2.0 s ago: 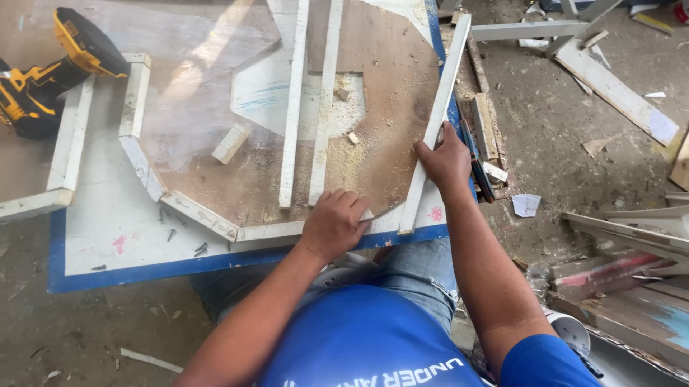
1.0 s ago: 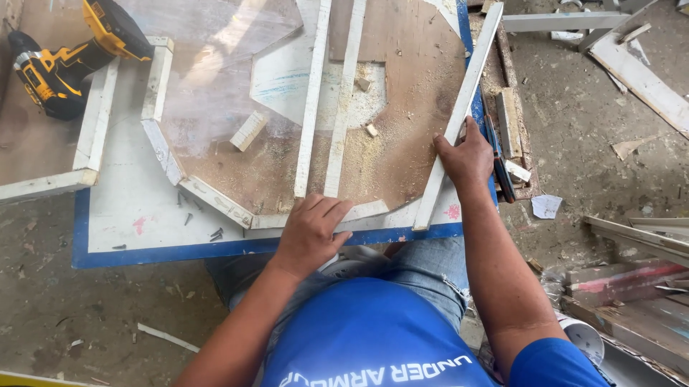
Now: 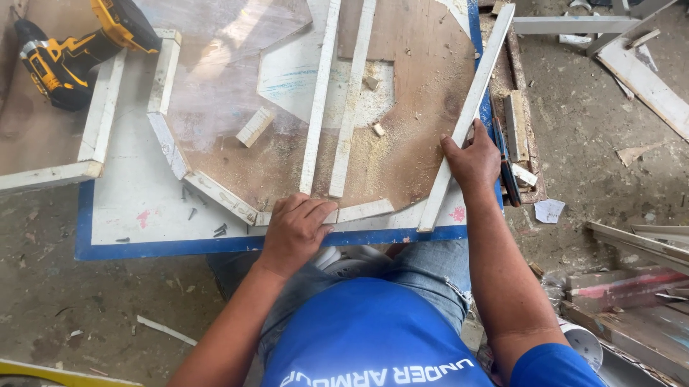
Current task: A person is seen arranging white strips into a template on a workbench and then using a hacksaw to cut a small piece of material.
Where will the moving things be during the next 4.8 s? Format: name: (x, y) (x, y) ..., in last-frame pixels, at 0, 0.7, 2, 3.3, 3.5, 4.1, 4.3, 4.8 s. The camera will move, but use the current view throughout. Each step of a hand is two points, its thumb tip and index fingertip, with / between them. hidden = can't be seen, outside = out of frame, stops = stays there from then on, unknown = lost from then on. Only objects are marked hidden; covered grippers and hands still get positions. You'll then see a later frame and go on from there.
left hand: (331, 225)/(333, 206) (332, 223)/(329, 208) (188, 191)/(206, 175) (192, 183)/(206, 181) (198, 182)/(211, 179) (202, 188)/(209, 191) (211, 191)/(215, 193) (213, 190)/(213, 197)

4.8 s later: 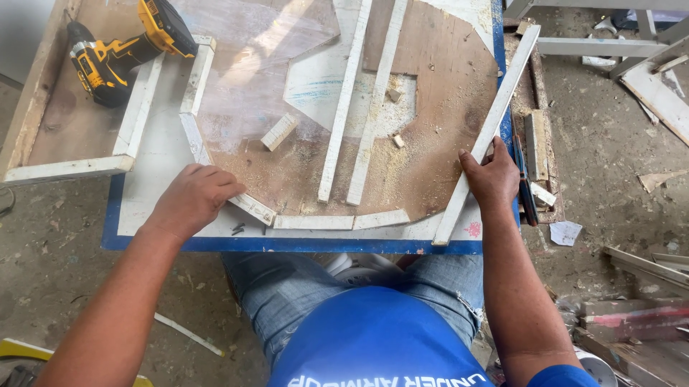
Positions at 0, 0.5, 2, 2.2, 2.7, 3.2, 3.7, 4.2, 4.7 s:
left hand: (236, 190)/(235, 197) (245, 222)/(256, 190) (371, 234)/(365, 217) (367, 224)/(358, 218) (366, 223)/(356, 218) (389, 231)/(388, 211) (389, 227)/(383, 214) (401, 252)/(400, 229) (281, 238)/(257, 230)

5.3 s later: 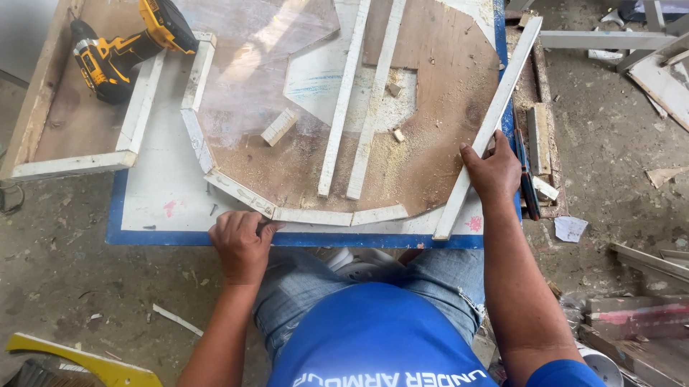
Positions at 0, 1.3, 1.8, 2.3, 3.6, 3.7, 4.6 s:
left hand: (281, 224)/(261, 225) (344, 230)/(326, 217) (280, 230)/(252, 228) (322, 232)/(294, 210) (402, 225)/(398, 198) (403, 224)/(399, 198) (403, 218)/(396, 204)
right hand: (465, 146)/(498, 132) (464, 146)/(498, 131) (465, 147)/(499, 132) (464, 146)/(499, 132) (489, 142)/(509, 129) (479, 140)/(507, 128) (472, 141)/(499, 140)

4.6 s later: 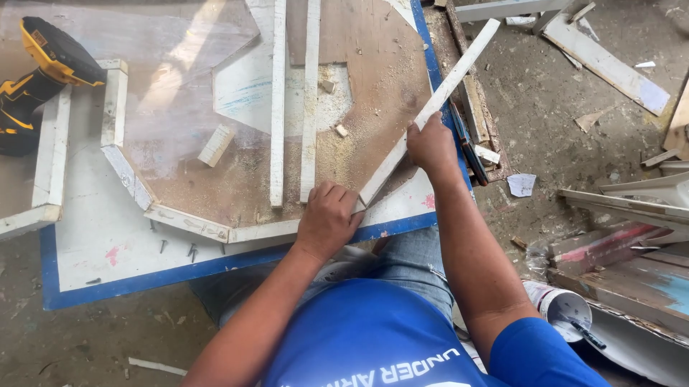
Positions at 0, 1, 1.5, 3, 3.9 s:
long white wooden strip: (427, 113) (423, 104) (431, 104) (446, 107) (437, 97)
left hand: (362, 212)/(352, 200) (364, 209)/(351, 206) (365, 209)/(353, 202) (362, 212)/(355, 200) (385, 216)/(368, 186)
right hand: (413, 124)/(438, 118) (401, 126)/(429, 106) (416, 135)/(433, 117) (413, 137)/(445, 112) (412, 138)/(432, 111)

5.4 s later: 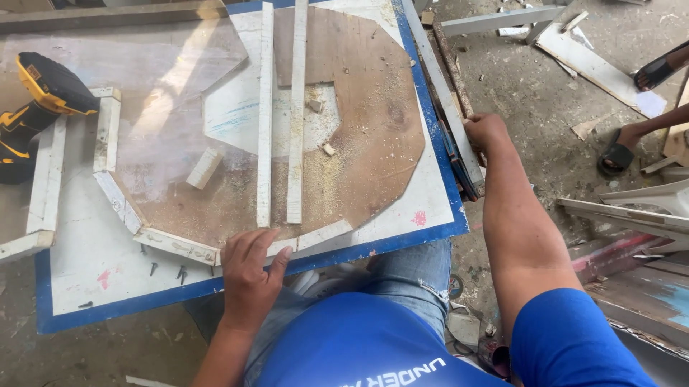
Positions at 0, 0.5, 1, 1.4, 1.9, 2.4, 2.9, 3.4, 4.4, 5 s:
short white-painted wood piece: (461, 108) (467, 115) (488, 97) (427, 134) (380, 184) (363, 172) (358, 184) (376, 172) (373, 184) (386, 195)
left hand: (289, 249)/(277, 232) (288, 253)/(276, 236) (294, 248)/(283, 233) (340, 225)/(333, 203) (378, 197)/(372, 174) (351, 177)/(344, 163) (321, 174)/(313, 155) (329, 181)/(332, 179) (349, 237)/(344, 209) (346, 237)/(343, 215)
right hand: (464, 122)/(464, 123) (465, 128)/(465, 126) (485, 108)/(492, 98) (424, 145)/(426, 125) (396, 187)/(390, 167) (393, 199)/(398, 176) (393, 195)/(395, 172) (409, 185)/(402, 166) (394, 189)/(402, 180) (390, 203)/(371, 201)

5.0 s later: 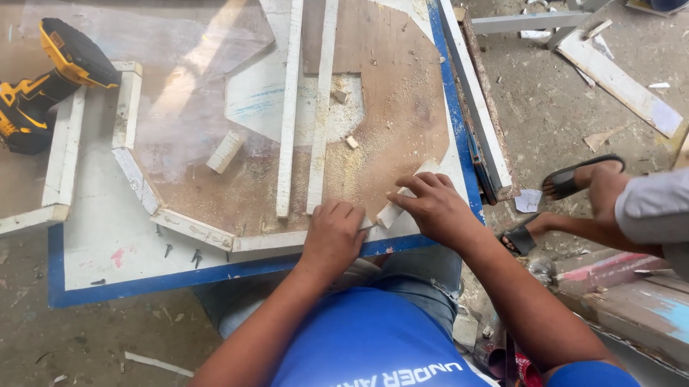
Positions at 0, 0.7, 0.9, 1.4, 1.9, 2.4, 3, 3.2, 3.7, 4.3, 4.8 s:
short white-painted wood piece: (407, 193) (397, 193) (397, 193) (402, 188) (406, 199) (425, 179) (372, 183) (370, 187) (375, 188) (351, 177) (341, 174)
left hand: (363, 233)/(362, 211) (363, 228)/(361, 213) (363, 230)/(361, 212) (373, 227)/(362, 214) (370, 226)/(360, 217) (392, 220)/(370, 187) (390, 186)/(375, 177) (398, 185)/(376, 178) (371, 179)/(365, 167) (342, 167)/(333, 161) (333, 163)/(322, 163)
right hand: (411, 202)/(392, 199) (399, 204)/(381, 199) (401, 202)/(381, 197) (432, 179)/(424, 148) (438, 197)/(431, 177) (453, 202)/(456, 187) (442, 198)/(405, 201) (413, 207)/(400, 207) (419, 198)/(394, 217) (414, 199)/(401, 206) (470, 178)/(458, 180)

